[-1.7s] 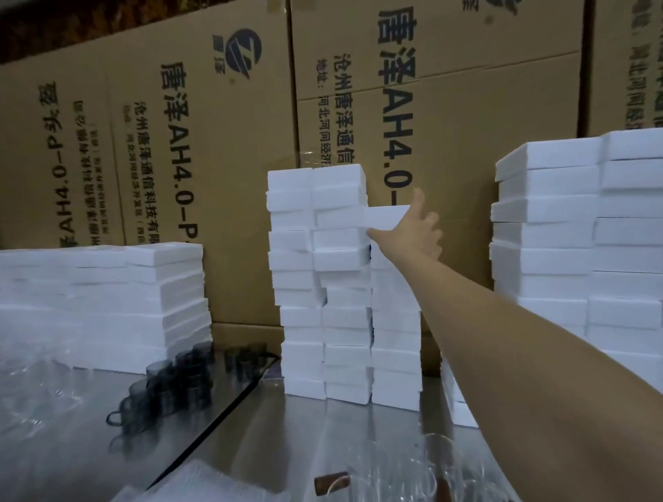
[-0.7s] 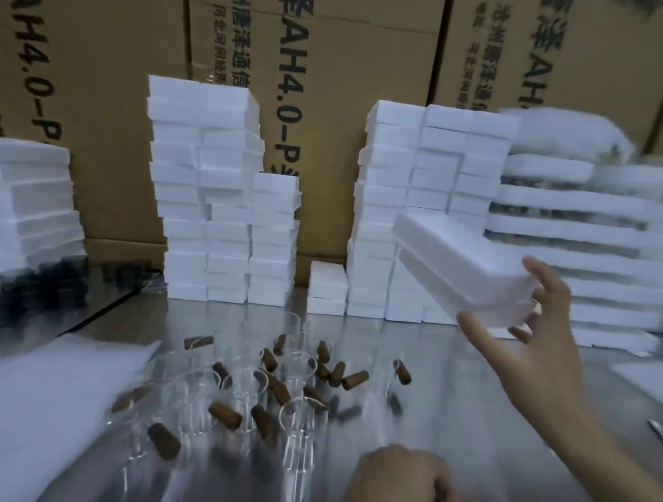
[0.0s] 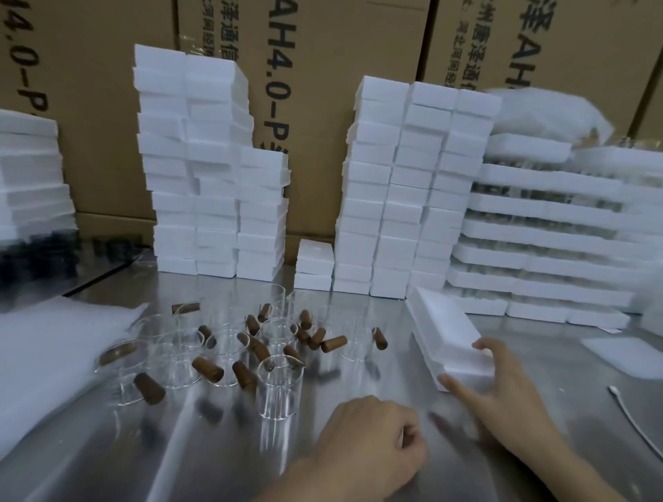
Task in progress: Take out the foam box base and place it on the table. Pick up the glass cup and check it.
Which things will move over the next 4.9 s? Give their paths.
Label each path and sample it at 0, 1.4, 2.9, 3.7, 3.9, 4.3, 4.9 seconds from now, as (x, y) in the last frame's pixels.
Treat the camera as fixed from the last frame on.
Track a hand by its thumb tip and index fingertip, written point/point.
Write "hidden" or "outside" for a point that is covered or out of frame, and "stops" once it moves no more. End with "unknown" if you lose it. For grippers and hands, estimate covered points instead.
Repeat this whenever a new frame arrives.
white foam box base: (452, 327) (401, 401) (395, 455) stops
white foam box lid: (440, 362) (519, 441) stops
glass cup with wooden handle: (280, 386) hidden (376, 363) (381, 308) (379, 305) (373, 301) (418, 282)
left hand: (422, 430)/(408, 434) (378, 384)/(357, 401) (361, 401)/(407, 361) (399, 358)/(387, 296) (393, 356)/(384, 291) (395, 352)/(371, 290) (442, 372)/(387, 286)
right hand: (443, 378)/(473, 349) (421, 364)/(410, 383) (408, 390)/(409, 323) (454, 348)/(458, 313) (456, 347)/(457, 320) (461, 343)/(473, 316) (500, 327)/(466, 326)

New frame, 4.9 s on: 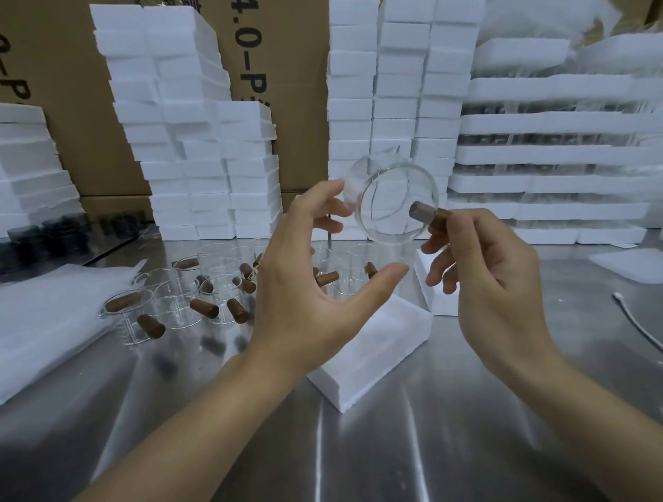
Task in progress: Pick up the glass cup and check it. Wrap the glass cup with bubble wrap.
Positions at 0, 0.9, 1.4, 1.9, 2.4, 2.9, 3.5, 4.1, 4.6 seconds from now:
glass cup with wooden handle: (391, 199) (370, 229) (372, 236) (387, 233) (381, 252) (374, 253) (363, 266) (434, 206) (426, 219)
left hand: (397, 261)/(339, 189) (382, 272)/(346, 216) (376, 261)/(346, 204) (379, 262)/(344, 197) (371, 277)/(363, 207) (389, 289)/(362, 230) (372, 294)/(364, 235) (376, 364)/(379, 279) (133, 238)/(126, 237)
right hand: (459, 216)/(429, 223) (439, 225)/(428, 237) (392, 264)/(411, 209) (392, 267)/(412, 210) (384, 284)/(398, 214) (388, 288)/(396, 229) (410, 273)/(393, 259) (455, 237)/(447, 236) (452, 242)/(449, 235)

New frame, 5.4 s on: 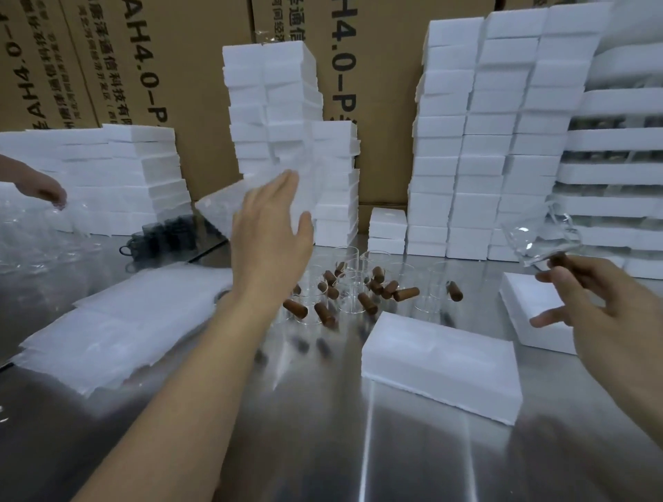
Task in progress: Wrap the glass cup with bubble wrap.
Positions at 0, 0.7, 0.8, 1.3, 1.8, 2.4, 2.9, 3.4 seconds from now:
glass cup with wooden handle: (540, 234) (609, 215) (601, 219) (550, 233) (510, 247) (490, 273) (483, 251) (468, 266)
bubble wrap bag: (254, 199) (380, 322) (379, 323) (413, 336) (470, 307) (474, 277) (492, 259) (516, 290)
left hand: (302, 211)/(292, 174) (498, 346)/(469, 321) (503, 356)/(474, 322) (452, 319)/(462, 322) (450, 290)/(453, 288) (479, 294)/(484, 297) (547, 356)/(557, 351) (470, 276)/(442, 224)
right hand: (568, 261)/(554, 258) (590, 255)/(590, 252) (570, 259)/(568, 259) (545, 274)/(540, 275) (506, 285)/(497, 296) (489, 318)/(491, 336) (504, 313)/(509, 317) (521, 348)/(501, 329)

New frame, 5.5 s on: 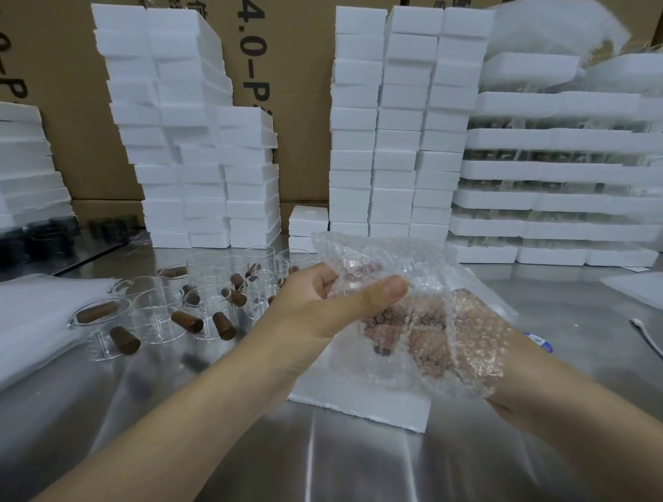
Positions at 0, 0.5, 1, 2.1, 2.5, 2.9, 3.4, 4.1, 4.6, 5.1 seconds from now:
glass cup with wooden handle: (369, 282) (364, 278) (329, 248) (357, 268) (363, 275) (366, 283) (368, 301) (367, 299) (353, 294) (346, 251)
bubble wrap bag: (404, 311) (403, 307) (371, 277) (377, 292) (382, 288) (386, 291) (376, 309) (375, 307) (353, 295) (346, 262)
left hand: (391, 281)/(356, 253) (390, 268)/(360, 271) (349, 229)/(353, 244) (381, 256)/(355, 274) (373, 256)/(385, 266) (378, 260)/(398, 270) (387, 278)/(386, 293) (389, 279)/(402, 300) (371, 267)/(367, 296) (367, 268)/(363, 256)

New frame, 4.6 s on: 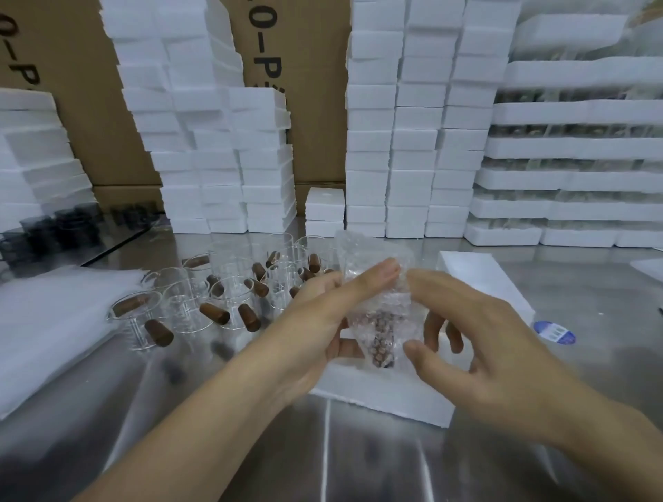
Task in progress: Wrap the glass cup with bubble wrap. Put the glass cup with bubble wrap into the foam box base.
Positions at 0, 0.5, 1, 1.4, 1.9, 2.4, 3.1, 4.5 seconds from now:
white foam box lid: (487, 282) (487, 282) (487, 282) (487, 282) (487, 282) (487, 282) (477, 246) (390, 224)
glass cup with wooden handle: (377, 294) (370, 259) (363, 310) (352, 330) (347, 339) stops
bubble wrap bag: (377, 295) (370, 268) (372, 312) (360, 330) (356, 338) (354, 340) (355, 335) (359, 340)
left hand: (396, 271)/(389, 291) (393, 271)/(385, 254) (357, 331)/(368, 296) (338, 347)/(351, 307) (339, 351)/(355, 302) (342, 357)/(351, 303) (361, 358)/(354, 302) (339, 239)/(313, 169)
right hand: (408, 342)/(385, 298) (409, 313)/(420, 239) (408, 308)/(414, 319) (389, 340)/(402, 343) (385, 353)/(396, 327) (397, 332)/(388, 325) (478, 295)/(480, 278) (456, 265)/(489, 196)

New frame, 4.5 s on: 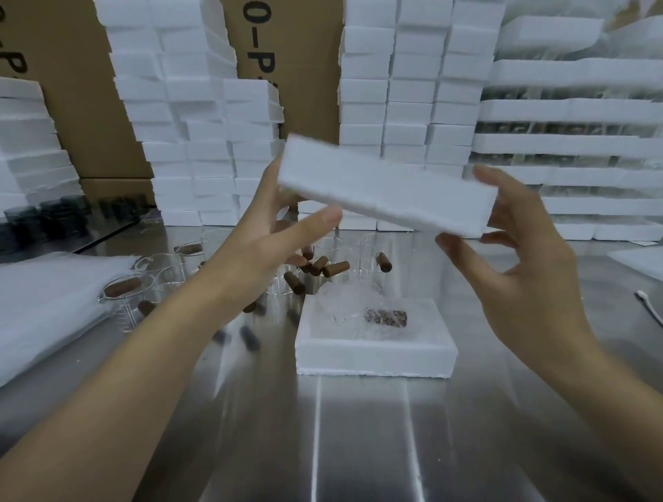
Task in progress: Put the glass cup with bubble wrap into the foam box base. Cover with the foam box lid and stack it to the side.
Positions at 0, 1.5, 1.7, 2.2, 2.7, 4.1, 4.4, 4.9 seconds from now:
white foam box base: (375, 344) (375, 344) (375, 344) (375, 344) (375, 344) (375, 362) stops
white foam box lid: (385, 187) (380, 294) (378, 295) (378, 300) (377, 304) (378, 309) (375, 309) (373, 305)
left hand: (337, 207)/(310, 147) (318, 270)/(310, 284) (318, 271)/(305, 279) (321, 276)/(311, 282) (319, 278)/(313, 285) (319, 283)/(325, 296) (321, 287)/(321, 301) (324, 284)/(314, 311)
right hand: (446, 237)/(477, 171) (438, 261)/(438, 278) (429, 260)/(433, 278) (428, 260)/(436, 275) (424, 266)/(433, 281) (422, 271)/(435, 289) (419, 273)/(436, 292) (420, 273)/(434, 314)

